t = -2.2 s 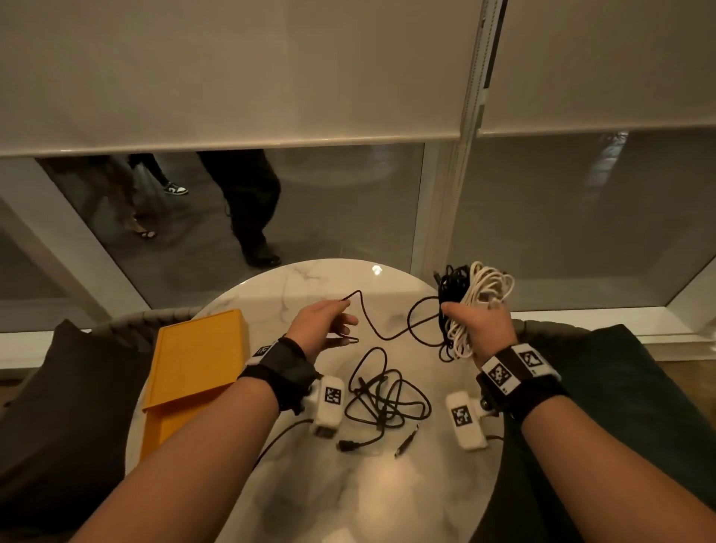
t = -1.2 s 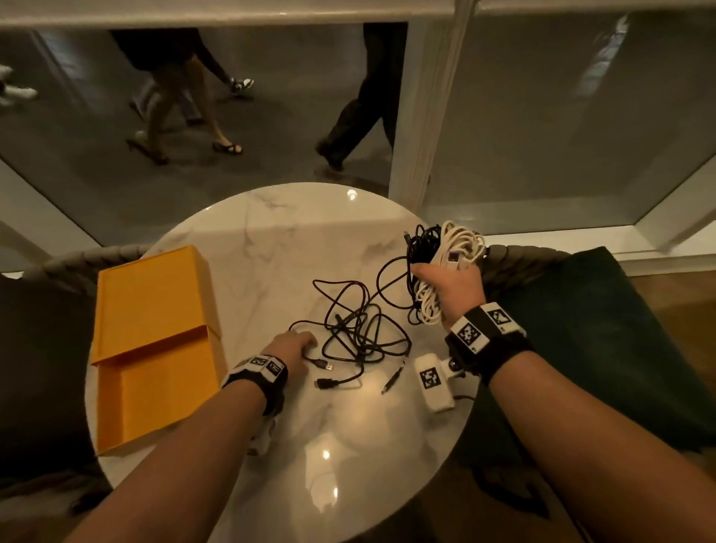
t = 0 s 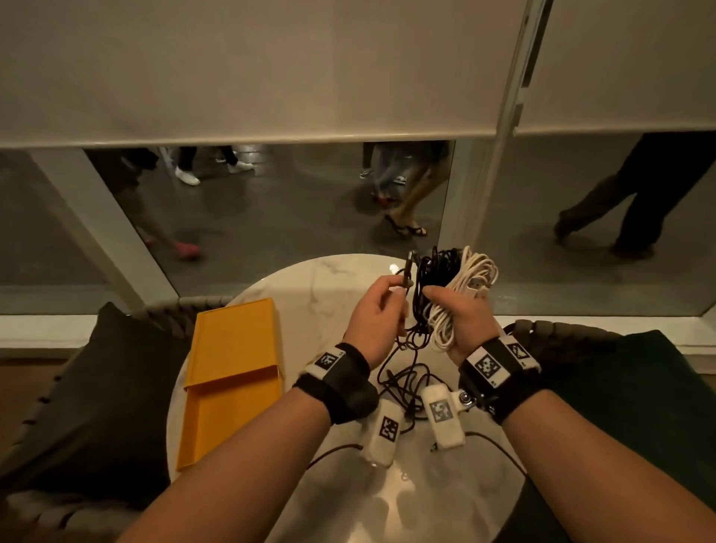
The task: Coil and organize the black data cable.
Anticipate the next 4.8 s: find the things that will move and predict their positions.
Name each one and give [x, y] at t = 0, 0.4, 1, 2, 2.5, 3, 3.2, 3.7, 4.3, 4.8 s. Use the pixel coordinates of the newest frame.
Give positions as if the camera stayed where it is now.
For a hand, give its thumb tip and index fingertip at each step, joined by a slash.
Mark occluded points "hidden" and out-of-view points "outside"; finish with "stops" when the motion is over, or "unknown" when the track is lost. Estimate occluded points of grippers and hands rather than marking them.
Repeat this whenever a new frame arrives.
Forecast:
bundle of black and white cables: [453, 286] [470, 291] [486, 268] [547, 303] [554, 306] [531, 333] [511, 340] [478, 340] [429, 305] [465, 304]
thin black data cable: [407, 330] [424, 339] [407, 332] [373, 311] [385, 314] [378, 299] [370, 306] [347, 321] [398, 331] [435, 318]
left hand: [398, 289]/[410, 282] [425, 292]/[435, 290] [396, 296]/[393, 299] [300, 278]/[297, 290] [296, 290]/[294, 302] [282, 244]/[293, 234] [270, 234]/[282, 221] [287, 260]/[311, 255] [393, 279]/[414, 278] [445, 278]/[429, 264]
right hand: [424, 289]/[424, 286] [442, 296]/[429, 278] [468, 264]/[458, 253] [520, 294]/[523, 300] [523, 304]/[526, 306] [501, 330]/[502, 335] [482, 337]/[482, 337] [450, 345]/[455, 329] [398, 324]/[404, 293] [432, 323]/[433, 295]

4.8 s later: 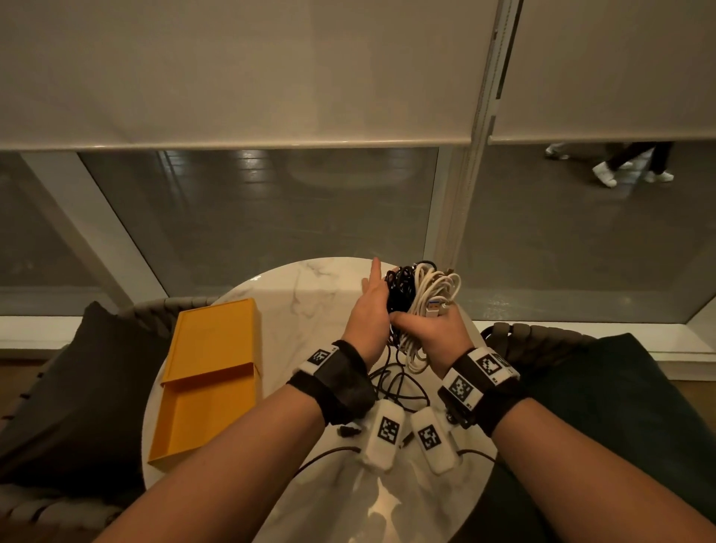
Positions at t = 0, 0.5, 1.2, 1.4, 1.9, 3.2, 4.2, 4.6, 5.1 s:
bundle of black and white cables: [421, 300] [454, 281] [415, 298] [402, 300] [397, 296] [425, 318] [418, 359] [358, 358] [368, 346]
thin black data cable: [393, 313] [382, 292] [344, 296] [336, 301] [364, 280] hidden hidden hidden hidden
long black data cable: [396, 386] [396, 386] [396, 386] [396, 386] [396, 386] [396, 386] [375, 387] [338, 370] [352, 383]
left hand: [398, 274]/[390, 262] [333, 289]/[352, 314] [317, 271]/[328, 273] [318, 279]/[330, 280] [356, 287]/[376, 282] [394, 322]/[378, 277] [345, 414]/[352, 408] [335, 378]/[338, 363] [337, 345]/[340, 328]
right hand: [390, 318]/[391, 291] [431, 282]/[429, 271] [391, 300]/[386, 292] [375, 309]/[373, 295] [365, 305]/[369, 281] [398, 324]/[398, 306] [395, 371]/[397, 349] [341, 381]/[339, 357] [345, 363]/[349, 337]

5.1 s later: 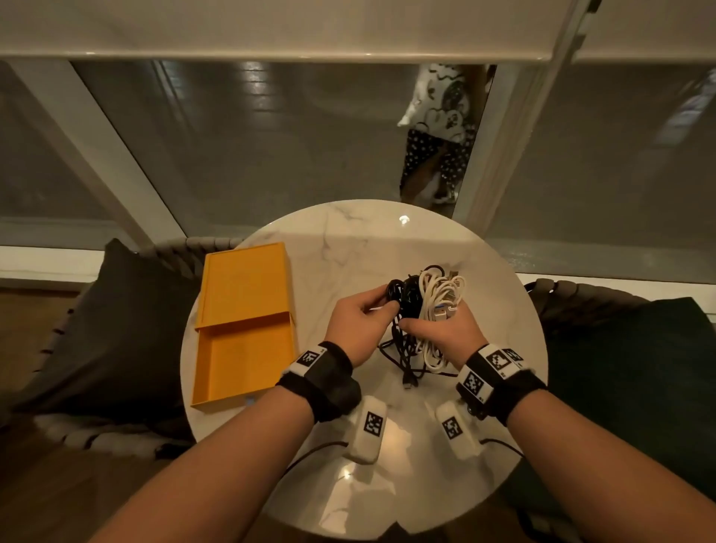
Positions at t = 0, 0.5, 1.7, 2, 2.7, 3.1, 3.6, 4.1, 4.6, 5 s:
bundle of black and white cables: [427, 305] [449, 302] [702, 110] [583, 199] [493, 281] [559, 244] [537, 272] [531, 301] [555, 285] [534, 272]
long black data cable: [403, 341] [421, 345] [419, 277] [421, 283] [442, 328] [448, 286] [444, 298] [429, 318] [455, 320] [450, 323]
left hand: [392, 302]/[393, 283] [417, 289]/[416, 281] [368, 315]/[376, 330] [390, 290]/[389, 304] [434, 283]/[430, 299] [402, 314]/[395, 326] [394, 307]/[404, 308] [375, 293]/[367, 285] [395, 267]/[408, 260] [437, 237]/[443, 227]
right hand: [400, 322]/[405, 293] [427, 312]/[418, 290] [689, 93]/[644, 88] [553, 202]/[535, 191] [468, 288]/[462, 268] [532, 245]/[525, 232] [511, 277]/[499, 265] [509, 298]/[503, 282] [530, 280]/[528, 272] [514, 266]/[500, 252]

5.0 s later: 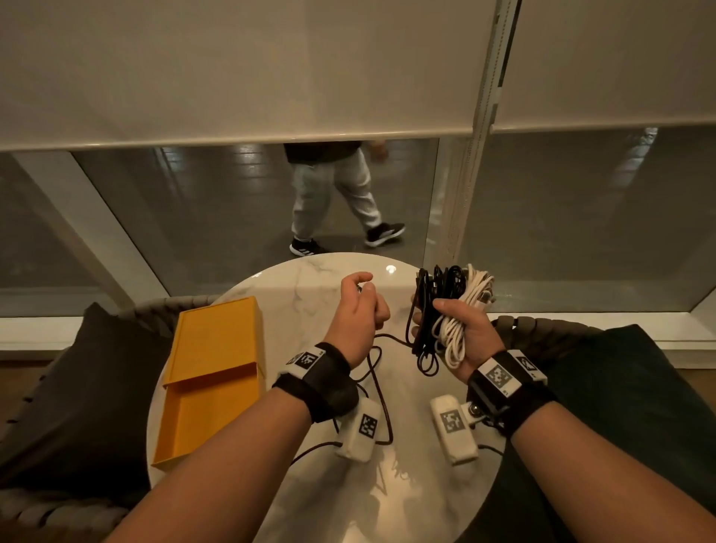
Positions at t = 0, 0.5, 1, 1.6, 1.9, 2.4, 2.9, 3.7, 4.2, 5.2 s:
bundle of black and white cables: [451, 308] [399, 314] [389, 308] [424, 306] [445, 302] [478, 261] [507, 269] [490, 288] [577, 263] [451, 324]
long black data cable: [380, 358] [340, 350] [337, 360] [371, 370] [379, 368] [374, 318] [360, 311] [396, 343] [410, 312] [341, 342]
left hand: [368, 283]/[375, 274] [328, 298]/[337, 276] [344, 312]/[357, 280] [393, 301]/[372, 254] [411, 297]/[376, 257] [356, 334]/[362, 326] [279, 331]/[271, 332] [309, 322]/[317, 303] [314, 319]/[322, 326] [302, 263]/[310, 265]
right hand: [432, 303]/[424, 292] [385, 308]/[371, 299] [377, 303]/[362, 286] [404, 303]/[391, 285] [431, 303]/[404, 282] [475, 250]/[445, 242] [510, 254]/[498, 237] [483, 272]/[472, 264] [570, 247]/[544, 238] [422, 328]/[424, 307]

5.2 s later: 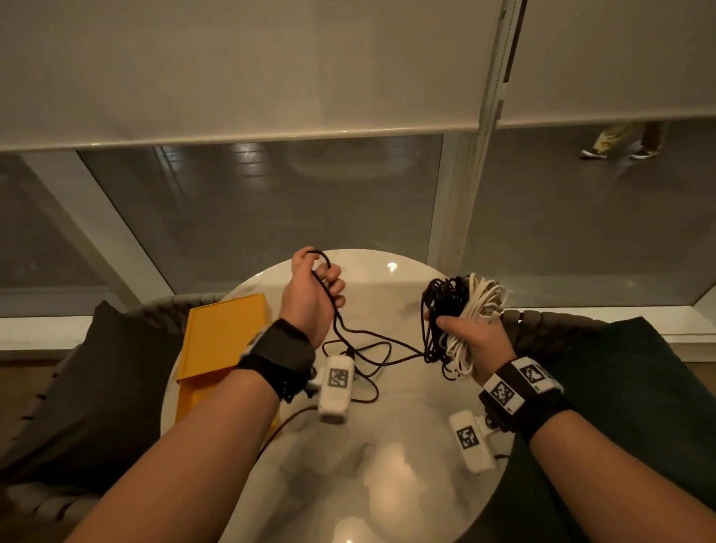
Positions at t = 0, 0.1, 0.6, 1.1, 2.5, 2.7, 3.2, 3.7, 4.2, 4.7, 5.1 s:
bundle of black and white cables: [463, 316] [450, 306] [441, 291] [454, 288] [442, 290] [446, 292] [444, 302] [424, 328] [427, 355] [428, 358] [437, 358]
long black data cable: [356, 334] [367, 334] [406, 289] [401, 292] [405, 278] [410, 276] hidden hidden hidden hidden hidden
short black data cable: [362, 375] [362, 375] [362, 375] [362, 375] [362, 375] [362, 375] [362, 375] [362, 375] [351, 360] [357, 353] [363, 359]
left hand: [316, 257]/[325, 258] [341, 262]/[360, 252] [408, 262]/[423, 260] [391, 274]/[394, 252] [414, 278]/[403, 246] [418, 282]/[423, 260] [411, 302]/[403, 265] [398, 336]/[388, 290] [337, 378]/[333, 365] [367, 371]/[363, 379] [377, 379]/[373, 385]
right hand: [435, 319]/[436, 300] [423, 313]/[422, 290] [413, 306]/[416, 278] [430, 295]/[429, 272] [417, 283]/[413, 272] [417, 294]/[413, 270] [420, 305]/[411, 287] [405, 332]/[396, 316] [413, 358]/[410, 352] [412, 358]/[412, 353] [419, 358]/[422, 354]

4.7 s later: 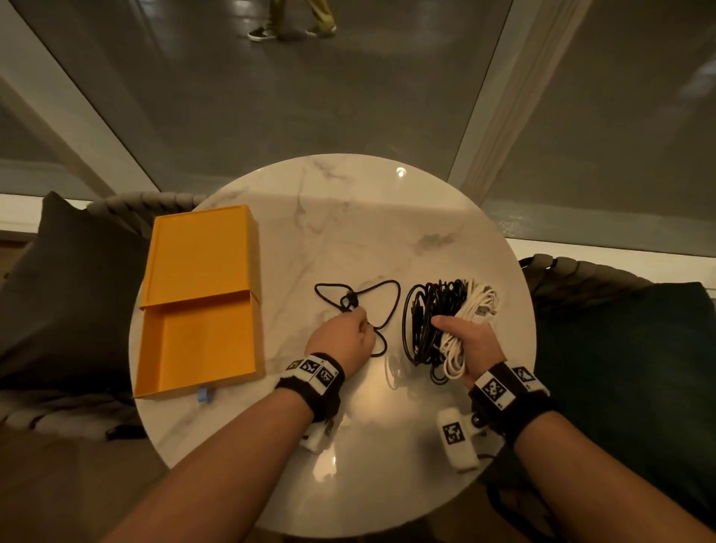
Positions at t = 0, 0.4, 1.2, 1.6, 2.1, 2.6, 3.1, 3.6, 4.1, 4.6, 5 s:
bundle of black and white cables: [450, 322] [461, 323] [418, 325] [435, 326] [483, 329] [488, 338] [504, 331] [529, 303] [477, 264] [475, 257] [470, 268]
short black data cable: [360, 307] [366, 311] [333, 313] [354, 324] [398, 355] [406, 344] [413, 354] [391, 289] [408, 255] [411, 270] [411, 287]
left hand: [369, 321]/[363, 330] [379, 329]/[374, 336] [365, 330]/[375, 319] [386, 338]/[401, 332] [374, 286]/[364, 296] [381, 284]/[380, 276] [392, 313]/[383, 293] [336, 205]/[342, 216] [396, 258]/[413, 216] [402, 241]/[428, 232] [405, 243]/[406, 227]
right hand: [429, 321]/[429, 312] [437, 320]/[442, 315] [405, 317]/[390, 310] [426, 321]/[407, 315] [472, 322]/[457, 313] [470, 335]/[472, 325] [480, 327]/[489, 316] [508, 299]/[516, 285] [453, 260]/[442, 230] [455, 254]/[443, 217] [446, 269]/[427, 232]

